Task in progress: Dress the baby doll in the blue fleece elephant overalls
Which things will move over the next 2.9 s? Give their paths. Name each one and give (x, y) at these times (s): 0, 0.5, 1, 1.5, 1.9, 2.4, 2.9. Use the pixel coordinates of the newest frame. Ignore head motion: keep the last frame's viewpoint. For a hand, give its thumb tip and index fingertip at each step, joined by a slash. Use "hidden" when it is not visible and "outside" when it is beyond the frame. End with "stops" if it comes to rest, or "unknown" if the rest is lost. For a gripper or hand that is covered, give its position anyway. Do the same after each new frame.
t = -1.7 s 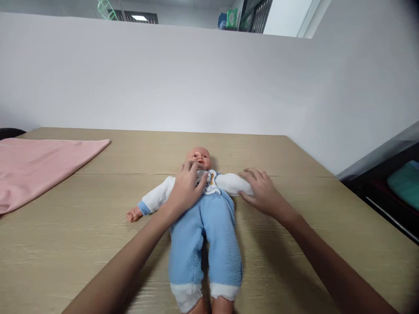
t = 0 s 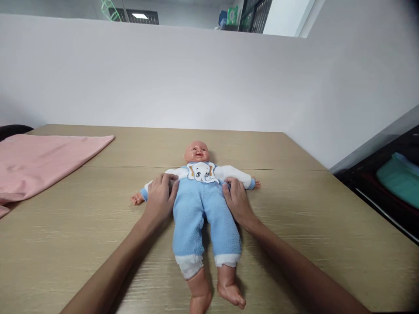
baby doll: (202, 187) (202, 185) (201, 186) (202, 185) (200, 185) (200, 185) (201, 176)
blue fleece elephant overalls: (204, 208) (204, 207) (202, 208) (203, 207) (212, 217) (209, 212) (201, 208)
left hand: (177, 183)/(177, 182) (191, 273)/(177, 238) unknown
right hand: (224, 185)/(224, 184) (224, 185)/(223, 184) (223, 185)/(223, 184) (236, 181)/(233, 182) (227, 197)/(220, 188) (228, 194)/(225, 185) (225, 178)/(223, 179)

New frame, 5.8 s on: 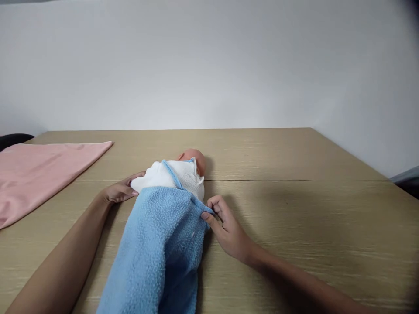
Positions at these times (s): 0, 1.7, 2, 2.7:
blue fleece elephant overalls: (160, 249) (150, 247) (156, 247) (159, 251)
right hand: (203, 211)/(208, 215) (203, 223)/(201, 219) (207, 210)/(204, 206) (218, 201)/(216, 194)

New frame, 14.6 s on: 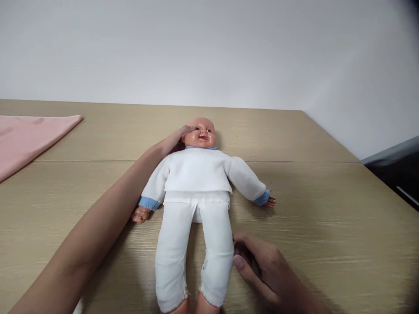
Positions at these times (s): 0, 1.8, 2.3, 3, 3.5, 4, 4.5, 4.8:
right hand: (234, 258)/(229, 256) outside unknown

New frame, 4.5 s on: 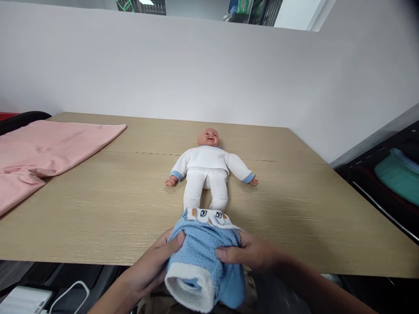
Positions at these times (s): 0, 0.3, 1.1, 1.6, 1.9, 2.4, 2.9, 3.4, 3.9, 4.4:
blue fleece elephant overalls: (204, 255) (205, 259) (203, 254) (207, 244) (208, 230) (206, 235) (213, 237) (217, 235) (217, 222) (225, 225)
left hand: (187, 232)/(202, 232) (188, 275)/(201, 234) (189, 235)/(193, 234) (183, 218)/(188, 207) (185, 210)/(185, 205) (176, 199)/(178, 204) (216, 227)/(217, 209) (203, 237)/(214, 225) (207, 224)/(219, 218) (212, 234)/(225, 220)
right hand: (216, 252)/(195, 244) (215, 279)/(191, 250) unknown

